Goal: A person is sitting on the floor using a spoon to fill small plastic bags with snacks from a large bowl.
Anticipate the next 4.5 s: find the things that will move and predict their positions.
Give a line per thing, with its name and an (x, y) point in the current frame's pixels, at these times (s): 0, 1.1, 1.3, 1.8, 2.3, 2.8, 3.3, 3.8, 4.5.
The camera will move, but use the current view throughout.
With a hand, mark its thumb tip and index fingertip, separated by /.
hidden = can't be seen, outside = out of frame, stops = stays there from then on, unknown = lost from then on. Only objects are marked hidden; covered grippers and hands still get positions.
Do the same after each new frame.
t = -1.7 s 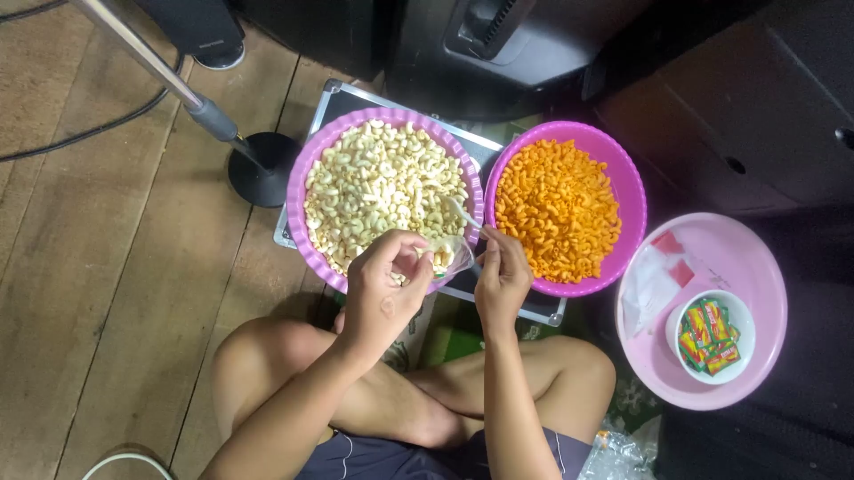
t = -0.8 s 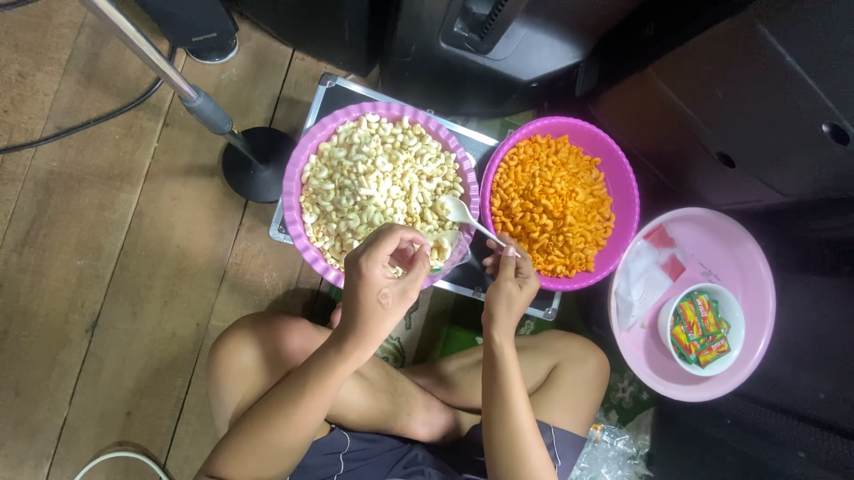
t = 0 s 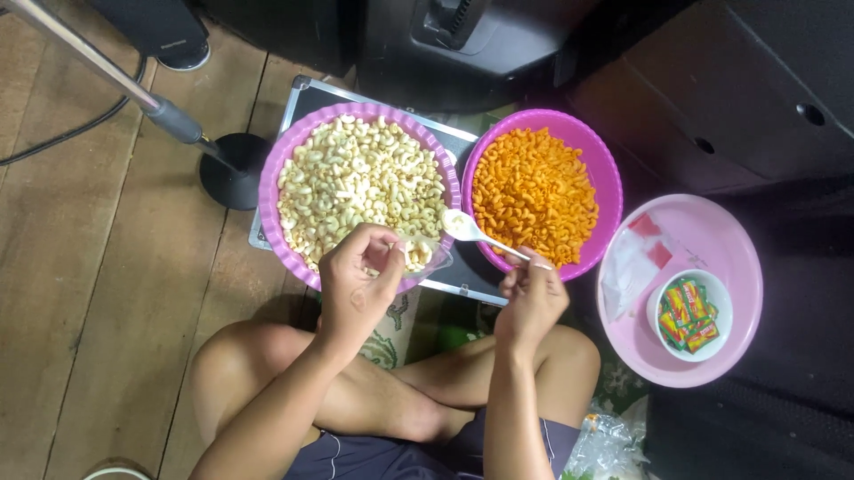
white plastic spoon: (482, 237) (438, 259) (492, 249) (439, 233) stops
small clear plastic snack bag: (420, 255) (413, 256) (414, 250) (417, 250) (417, 258) (438, 278) (446, 277) stops
left hand: (402, 246)/(405, 245) (400, 246)/(396, 241) (397, 247)/(393, 239) (391, 246)/(395, 238) (398, 263)/(404, 257) (443, 276)/(450, 261) (451, 288)/(453, 260) (467, 302)/(464, 261) (466, 298)/(463, 266)
right hand: (540, 259)/(527, 249) (489, 288)/(473, 276) (560, 289)/(548, 275) (466, 263)/(464, 251) (436, 265)/(433, 260) (476, 271)/(462, 278) (485, 272)/(473, 278) (486, 276)/(480, 279) (493, 289)/(501, 279)

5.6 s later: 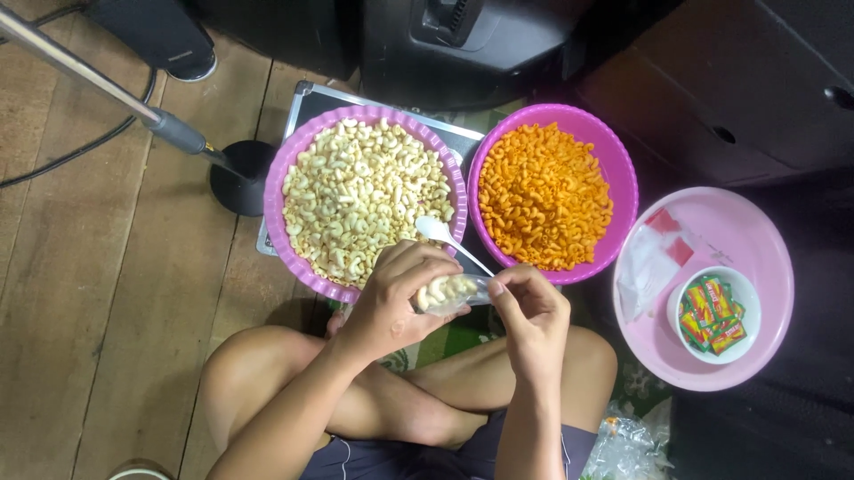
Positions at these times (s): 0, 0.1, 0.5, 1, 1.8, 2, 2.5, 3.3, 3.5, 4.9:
white plastic spoon: (450, 240) (450, 240) (450, 240) (450, 240) (450, 240) (450, 240) (450, 240) (446, 216) (450, 214) (439, 226)
small clear plastic snack bag: (451, 292) (449, 290) (448, 263) (426, 262) (422, 263) (423, 271) (413, 260) (417, 256) (417, 258) (421, 262)
left hand: (465, 305)/(464, 275) (465, 305)/(463, 272) (442, 282)/(440, 257) (403, 268)/(410, 242) (393, 275)/(398, 259) (404, 283)/(412, 269) (394, 269)/(396, 257) (396, 266)/(398, 254) (396, 265)/(400, 256) (402, 268)/(405, 260)
right hand: (493, 288)/(492, 289) (488, 288)/(487, 292) (476, 272)/(474, 274) (450, 265)/(448, 269) (449, 256)/(449, 258) (451, 254)/(448, 258) (466, 270)/(479, 257) (475, 233)/(464, 220) (482, 231)/(470, 220) (486, 237)/(469, 232)

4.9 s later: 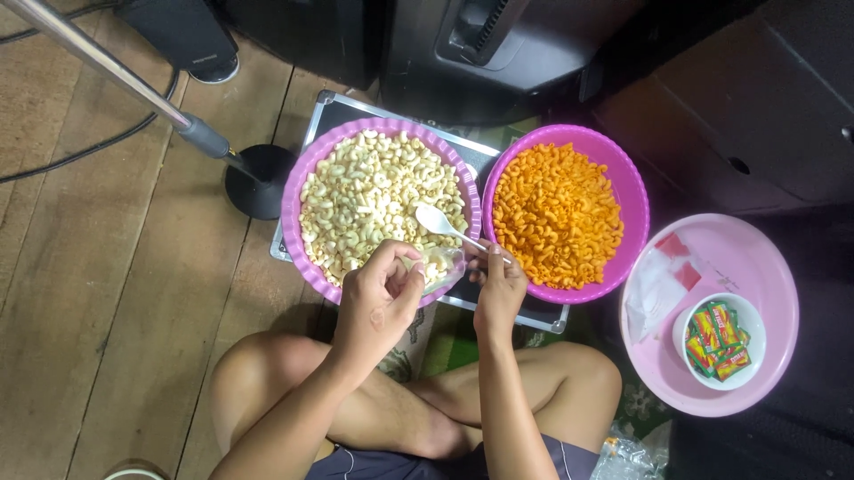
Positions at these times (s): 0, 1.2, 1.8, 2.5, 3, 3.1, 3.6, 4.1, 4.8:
white plastic spoon: (452, 232) (454, 220) (506, 251) (472, 280) (485, 226) (479, 219) (467, 218) (493, 250) (483, 235)
right hand: (497, 245)/(481, 240) (491, 239)/(477, 231) (563, 270)/(546, 261) (528, 300)/(510, 297) (511, 249)/(501, 239) (499, 241)/(491, 230) (501, 238)/(493, 230) (553, 281)/(538, 266) (522, 252)/(512, 244)

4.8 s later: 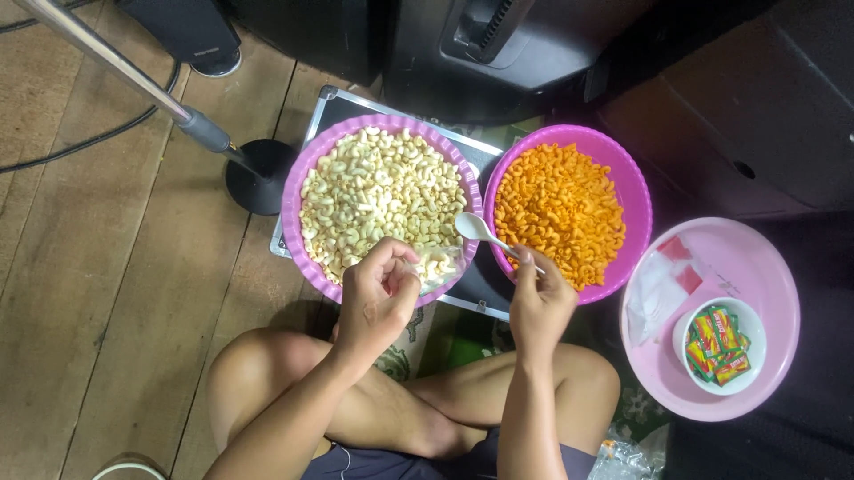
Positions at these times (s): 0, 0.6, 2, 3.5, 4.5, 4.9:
white plastic spoon: (490, 239) (464, 225) (456, 242) (438, 236) stops
small clear plastic snack bag: (438, 267) (438, 267) (440, 268) (530, 452) outside (520, 438)
left hand: (411, 281)/(420, 270) (413, 280)/(422, 274) (418, 277)/(422, 268) (555, 455)/(536, 410) outside (526, 455)/(516, 458)
right hand: (527, 255)/(517, 248) (500, 238)/(489, 233) (476, 269)/(474, 263) (569, 416)/(553, 429) outside/(611, 476) (519, 425)/(540, 395)

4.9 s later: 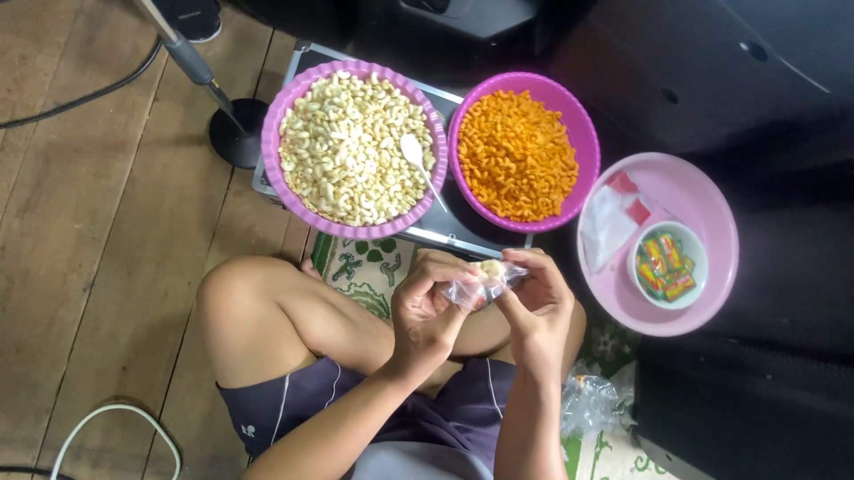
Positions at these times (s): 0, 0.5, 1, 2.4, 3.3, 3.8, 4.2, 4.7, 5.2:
small clear plastic snack bag: (483, 283) (443, 198) (415, 189) (491, 345) (471, 337) (469, 342) (473, 349) (457, 318) (454, 247)
left hand: (486, 288)/(477, 287) (436, 184)/(446, 185) (417, 180)/(420, 161) (485, 335)/(497, 320) (495, 337)/(485, 302) (483, 329)/(475, 331) (477, 336)/(479, 330) (446, 322)/(464, 310) (465, 316)/(452, 242)
right hand: (484, 281)/(502, 255) (465, 203)/(457, 180) (433, 192)/(424, 184) (497, 329)/(492, 324) (488, 323)/(482, 307) (483, 319)/(478, 328) (484, 335)/(477, 331) (479, 316)/(475, 308) (469, 266)/(467, 267)

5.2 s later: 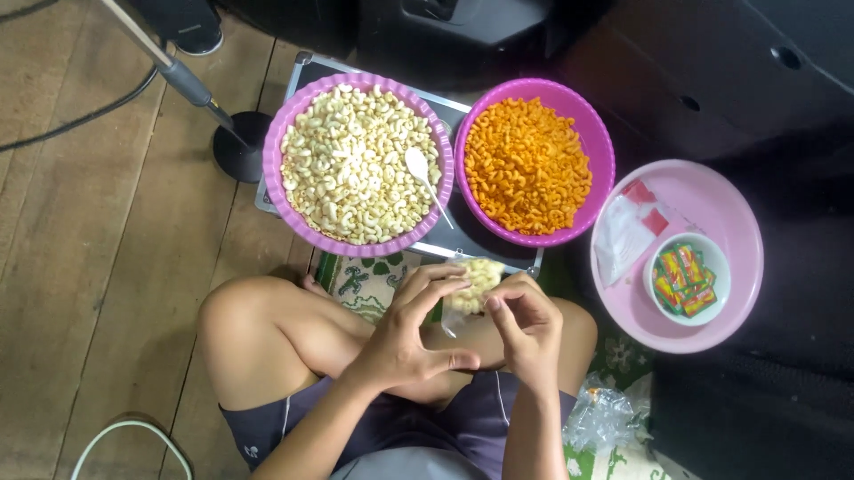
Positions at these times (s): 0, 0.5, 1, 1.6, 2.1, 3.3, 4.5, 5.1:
white plastic spoon: (426, 181) (426, 181) (426, 181) (426, 181) (447, 185) (454, 190) (448, 185) (440, 188)
small clear plastic snack bag: (472, 287) (395, 238) (401, 226) (412, 231) (411, 236) (416, 228) (403, 217) (407, 224)
left hand: (487, 366)/(471, 285) (401, 261)/(401, 242) (398, 258)/(393, 227) (385, 235)/(387, 234) (392, 248)/(396, 241) (392, 230)/(398, 223) (371, 216)/(373, 199) (375, 223)/(380, 211)
right hand: (488, 302)/(486, 304) (425, 243)/(422, 241) (418, 232)/(416, 226) (478, 221)/(477, 211) (475, 209)/(476, 205) (509, 206)/(496, 194) (481, 201)/(475, 192) (476, 207)/(467, 197)

